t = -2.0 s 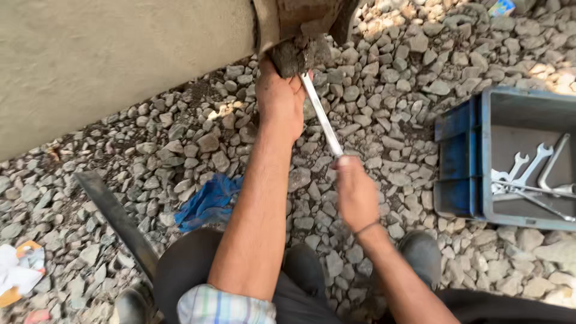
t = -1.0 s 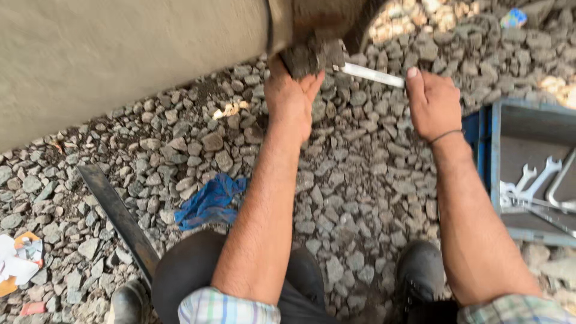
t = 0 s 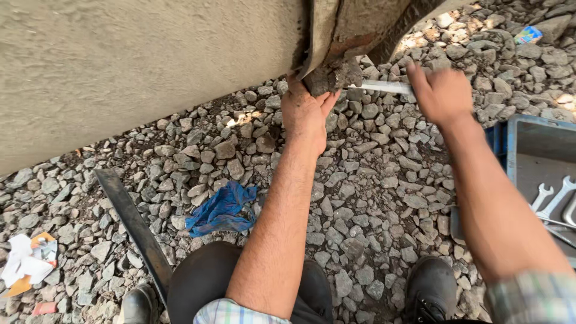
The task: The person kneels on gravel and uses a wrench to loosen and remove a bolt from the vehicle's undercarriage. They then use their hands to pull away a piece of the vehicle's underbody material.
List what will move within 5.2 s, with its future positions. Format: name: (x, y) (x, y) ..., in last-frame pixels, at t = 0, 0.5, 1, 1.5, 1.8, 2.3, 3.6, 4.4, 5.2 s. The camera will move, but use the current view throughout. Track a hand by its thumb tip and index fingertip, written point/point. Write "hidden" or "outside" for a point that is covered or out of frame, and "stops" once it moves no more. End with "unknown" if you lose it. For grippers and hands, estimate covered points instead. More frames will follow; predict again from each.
long silver wrench: (392, 87) (395, 64) (394, 89) (365, 126) (391, 93) (384, 103) (389, 64) (358, 130) (374, 105)
left hand: (291, 71)/(309, 75) (288, 72)/(308, 70) (291, 72)/(313, 72) (297, 78)/(306, 79) (297, 74)/(317, 79) (293, 71)/(313, 72) (293, 75)/(309, 78) (288, 72)/(301, 65) (287, 77)/(293, 80)
right hand: (410, 73)/(419, 103) (424, 44)/(432, 61) (421, 85)/(424, 110) (390, 153)/(388, 165) (415, 82)/(421, 108) (413, 106)/(420, 137) (401, 52)/(421, 63) (353, 139)/(374, 152) (383, 127)/(406, 129)

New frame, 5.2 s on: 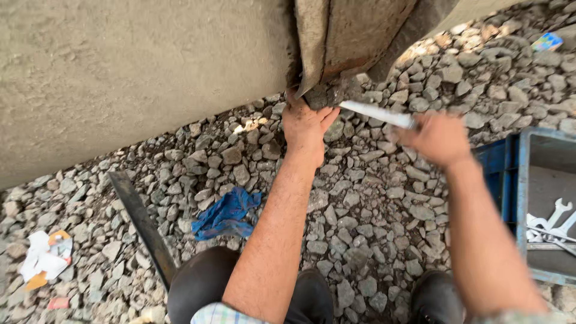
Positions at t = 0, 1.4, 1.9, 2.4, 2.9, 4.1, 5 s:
long silver wrench: (383, 115) (393, 109) (349, 145) (390, 80) (346, 156) (384, 52) (361, 140)
left hand: (293, 89)/(300, 91) (288, 85)/(306, 81) (295, 91)/(309, 90) (290, 91)/(299, 87) (304, 87)/(309, 84) (288, 94)/(298, 86) (298, 86)/(310, 83)
right hand: (392, 139)/(417, 141) (394, 126)/(411, 131) (376, 170)/(373, 189) (418, 68)/(426, 88) (359, 168)/(369, 181) (398, 30)/(400, 27) (394, 172)/(387, 185)

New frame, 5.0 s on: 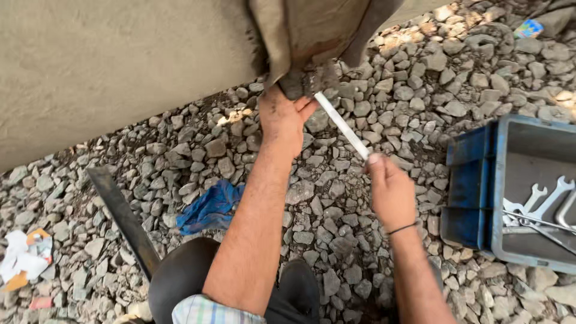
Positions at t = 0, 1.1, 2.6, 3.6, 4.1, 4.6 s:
long silver wrench: (346, 131) (373, 78) (357, 119) (342, 59) (376, 60) (324, 136)
left hand: (280, 76)/(293, 72) (266, 77)/(282, 77) (272, 78)/(286, 77) (268, 75)/(288, 75) (269, 76)/(289, 74) (273, 71)/(287, 66)
right hand: (378, 162)/(372, 174) (401, 65)/(409, 94) (368, 139)/(378, 147) (385, 35)/(385, 15) (382, 57)/(394, 61) (334, 165)/(347, 172)

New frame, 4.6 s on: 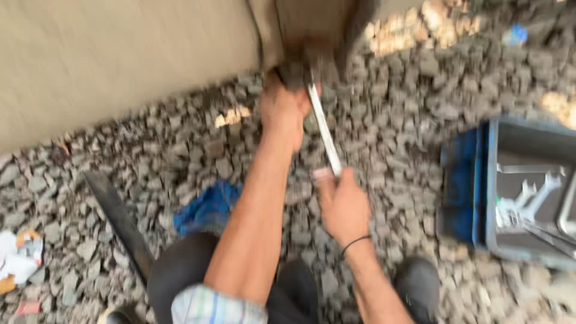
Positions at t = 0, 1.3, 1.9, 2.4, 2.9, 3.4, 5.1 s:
long silver wrench: (325, 133) (352, 62) (382, 77) (317, 145) (361, 113) (374, 92) (375, 99)
left hand: (275, 68)/(288, 65) (271, 74)/(286, 75) (272, 73)/(290, 71) (306, 74)/(305, 66) (278, 70)/(300, 74) (274, 72)/(297, 72) (276, 75)/(297, 74)
right hand: (334, 162)/(348, 169) (370, 47)/(388, 30) (390, 87)/(409, 86) (315, 175)/(323, 180) (383, 133)/(388, 132) (396, 78)/(408, 112) (402, 98)/(408, 126)

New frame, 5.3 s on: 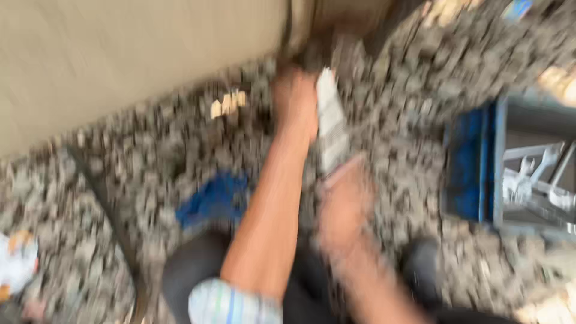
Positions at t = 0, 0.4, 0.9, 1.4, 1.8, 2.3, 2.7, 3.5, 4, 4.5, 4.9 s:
long silver wrench: (332, 124) (351, 113) (391, 37) (388, 61) (379, 81) (354, 109) (366, 47) (358, 44) (349, 117) (363, 49) (384, 53)
left hand: (287, 52)/(306, 50) (289, 50)/(310, 54) (282, 54)/(288, 56) (280, 53)/(300, 52) (282, 53)/(298, 53) (287, 55)/(307, 60) (285, 58)/(303, 57) (282, 54)/(297, 56) (284, 61)/(295, 59) (280, 60)/(296, 58) (277, 56)/(293, 52)
right hand: (381, 126)/(384, 135) (373, 137)/(368, 154) (416, 21)/(416, 40) (403, 33)/(420, 66) (412, 74)/(412, 108) (380, 132)/(376, 153) (409, 14)/(413, 15) (421, 14)/(421, 8) (368, 150)/(363, 162) (403, 26)/(411, 48) (416, 29)/(420, 49)

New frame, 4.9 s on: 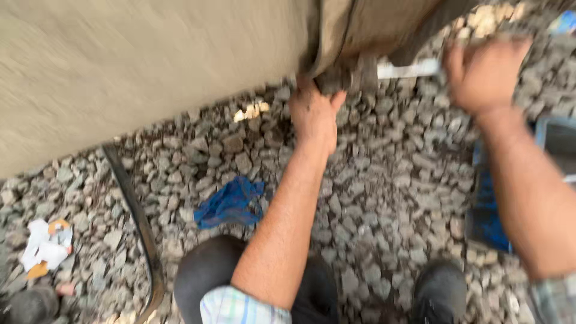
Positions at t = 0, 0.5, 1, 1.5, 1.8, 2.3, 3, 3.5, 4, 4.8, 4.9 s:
long silver wrench: (414, 69) (409, 95) (371, 126) (409, 69) (421, 73) (336, 141) (358, 138) (368, 125) (384, 49) (369, 129) (372, 129)
left hand: (301, 70)/(318, 66) (304, 64)/(325, 66) (310, 69)/(323, 73) (306, 71)/(318, 72) (304, 72)/(318, 72) (318, 72)/(333, 77) (305, 67)/(328, 74) (306, 66)/(328, 76) (301, 72)/(311, 75) (318, 67)/(332, 72) (318, 65)/(333, 71)
right hand: (451, 47)/(454, 67) (428, 95)/(432, 124) (392, 149)/(387, 172) (425, 59)/(438, 83) (443, 71)/(452, 96) (345, 178)/(337, 195) (370, 165)/(365, 180) (384, 149)/(385, 166) (421, 40)/(436, 30) (385, 167)/(381, 180) (382, 165)/(376, 180)

